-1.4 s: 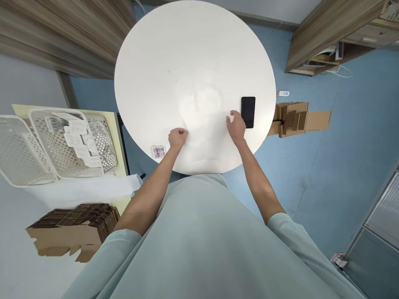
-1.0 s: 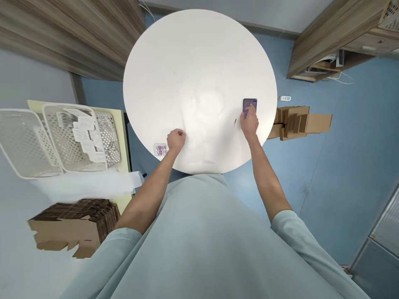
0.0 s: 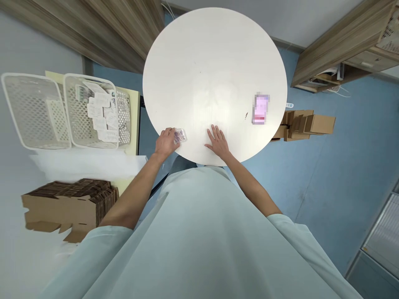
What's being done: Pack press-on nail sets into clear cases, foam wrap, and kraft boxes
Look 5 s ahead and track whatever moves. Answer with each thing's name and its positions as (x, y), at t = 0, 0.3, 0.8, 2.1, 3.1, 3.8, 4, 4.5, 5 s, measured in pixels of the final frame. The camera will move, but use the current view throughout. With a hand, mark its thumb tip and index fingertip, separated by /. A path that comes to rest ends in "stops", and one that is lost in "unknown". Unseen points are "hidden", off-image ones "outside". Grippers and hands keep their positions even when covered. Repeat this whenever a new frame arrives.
clear case of press-on nails: (180, 135) (202, 139) (204, 141) (202, 144) hidden hidden hidden hidden hidden
white foam wrap sheet: (202, 118) (202, 118) (202, 118) (203, 110) (207, 111) (197, 110) (195, 106) stops
left hand: (178, 143)/(177, 129) (199, 145)/(202, 133) (201, 147)/(205, 136) (195, 141)/(195, 144) (201, 156)/(206, 141) (201, 147)/(203, 140) (201, 142)/(198, 138) (195, 134)/(194, 134) (200, 138)/(202, 126)
right hand: (205, 143)/(207, 129) (222, 143)/(229, 137) (226, 149)/(225, 149) (209, 143)/(212, 142) (206, 141)/(207, 146) (212, 144)/(206, 138) (208, 138)/(207, 136) (207, 132)/(208, 131) (205, 138)/(200, 129)

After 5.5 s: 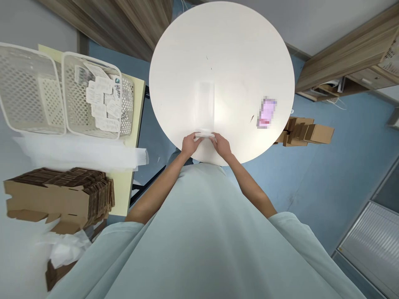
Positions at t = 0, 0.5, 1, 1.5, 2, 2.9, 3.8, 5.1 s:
white foam wrap sheet: (204, 111) (205, 110) (205, 121) (204, 124) (205, 124) (204, 134) (203, 136) (181, 133)
left hand: (201, 138)/(201, 136) (201, 127)/(201, 119) (203, 146)/(206, 134) (201, 141)/(200, 139) (199, 135)/(203, 128) (202, 145)/(203, 140) (202, 135)/(193, 129) (154, 169)/(157, 164)
right hand: (210, 137)/(210, 134) (210, 125)/(211, 118) (210, 144)/(206, 133) (209, 139)/(210, 136) (210, 132)/(205, 128) (207, 145)/(206, 140) (210, 138)/(211, 131) (189, 157)/(191, 157)

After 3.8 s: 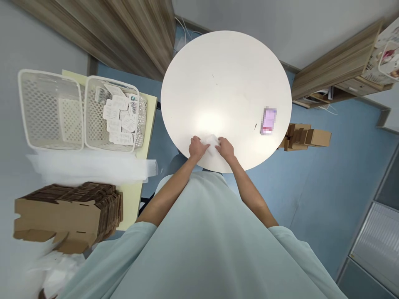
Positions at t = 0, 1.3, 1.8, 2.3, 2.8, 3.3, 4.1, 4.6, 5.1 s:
white foam wrap sheet: (210, 145) (189, 143) stops
kraft cardboard mailer box: (57, 221) (57, 221) (57, 221) (53, 221) (52, 222) (54, 224) (156, 158) (225, 134) (226, 134)
left hand: (209, 144)/(200, 139) (166, 179)/(168, 174) (97, 222)/(90, 219) (99, 219)/(95, 214) (91, 219)/(97, 211) (59, 249)/(67, 236) (157, 188)/(170, 177) (221, 155)/(226, 155) (210, 157)/(217, 149)
right hand: (216, 146)/(217, 140) (198, 165)/(201, 166) (182, 189)/(185, 188) (161, 204)/(164, 202) (108, 219)/(97, 212) (121, 215)/(111, 207) (197, 175)/(202, 171) (245, 152)/(242, 155) (241, 143)/(246, 133)

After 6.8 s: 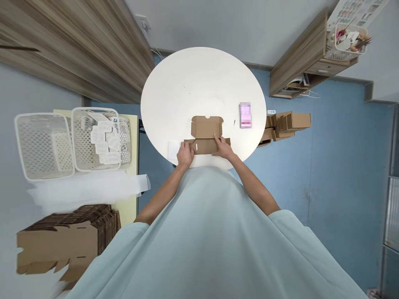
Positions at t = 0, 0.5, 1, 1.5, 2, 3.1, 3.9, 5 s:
white foam wrap sheet: (173, 150) (173, 150) (173, 150) (173, 150) (173, 150) (175, 149) (186, 150) (208, 148)
left hand: (192, 149)/(191, 144) (190, 149)/(190, 149) (195, 151)/(195, 148) (195, 151)/(195, 148) (194, 150)/(195, 148) (177, 154)/(169, 153) (183, 154)/(179, 150) (202, 146)/(203, 142)
right hand: (212, 155)/(213, 134) (211, 156)/(213, 134) (210, 157)/(212, 135) (228, 148)/(229, 145) (216, 149)/(216, 151) (221, 150)/(224, 157) (209, 147)/(209, 140) (213, 148)/(214, 148)

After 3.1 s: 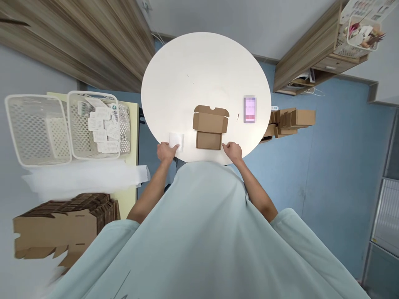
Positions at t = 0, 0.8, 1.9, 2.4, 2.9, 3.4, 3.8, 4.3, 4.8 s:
white foam wrap sheet: (176, 141) (188, 142) (209, 141) (210, 141) (210, 141) (210, 141) (210, 141) hidden hidden
kraft cardboard mailer box: (209, 130) (209, 129) (209, 127) (210, 128) (210, 127) (210, 134) (212, 136) (212, 143) (209, 134)
left hand: (177, 146)/(169, 145) (184, 146)/(180, 142) (204, 139)/(205, 135) (198, 123)/(192, 116) (201, 122)/(188, 104) (203, 131)/(194, 115) (202, 136)/(199, 121) (202, 153)/(201, 139) (201, 145)/(204, 138)
right hand: (223, 144)/(225, 151) (211, 140)/(211, 133) (214, 142)/(215, 142) (225, 126)/(230, 125) (220, 119)/(230, 110) (223, 131)/(227, 122) (223, 135)/(226, 127) (224, 152)/(225, 141) (226, 143)/(222, 139)

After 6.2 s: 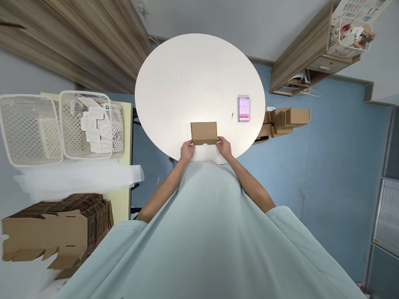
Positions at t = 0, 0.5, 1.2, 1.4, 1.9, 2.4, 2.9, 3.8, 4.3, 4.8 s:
kraft cardboard mailer box: (204, 133) (203, 132) (205, 140) (204, 140) (205, 142) (210, 157) (235, 169) (289, 141) (310, 113) (300, 113)
left hand: (193, 146)/(194, 140) (193, 141)/(193, 139) (193, 140)/(192, 135) (193, 140)/(193, 137) (193, 143)/(192, 140) (204, 163)/(200, 158) (225, 175)/(222, 167) (279, 148)/(276, 142) (298, 122)/(296, 116) (290, 123)/(287, 116)
right hand: (218, 143)/(216, 138) (216, 140)/(214, 137) (217, 138)/(215, 135) (217, 138)/(215, 136) (217, 142)/(215, 139) (221, 160)/(221, 158) (248, 177)/(245, 171) (306, 149)/(296, 147) unknown

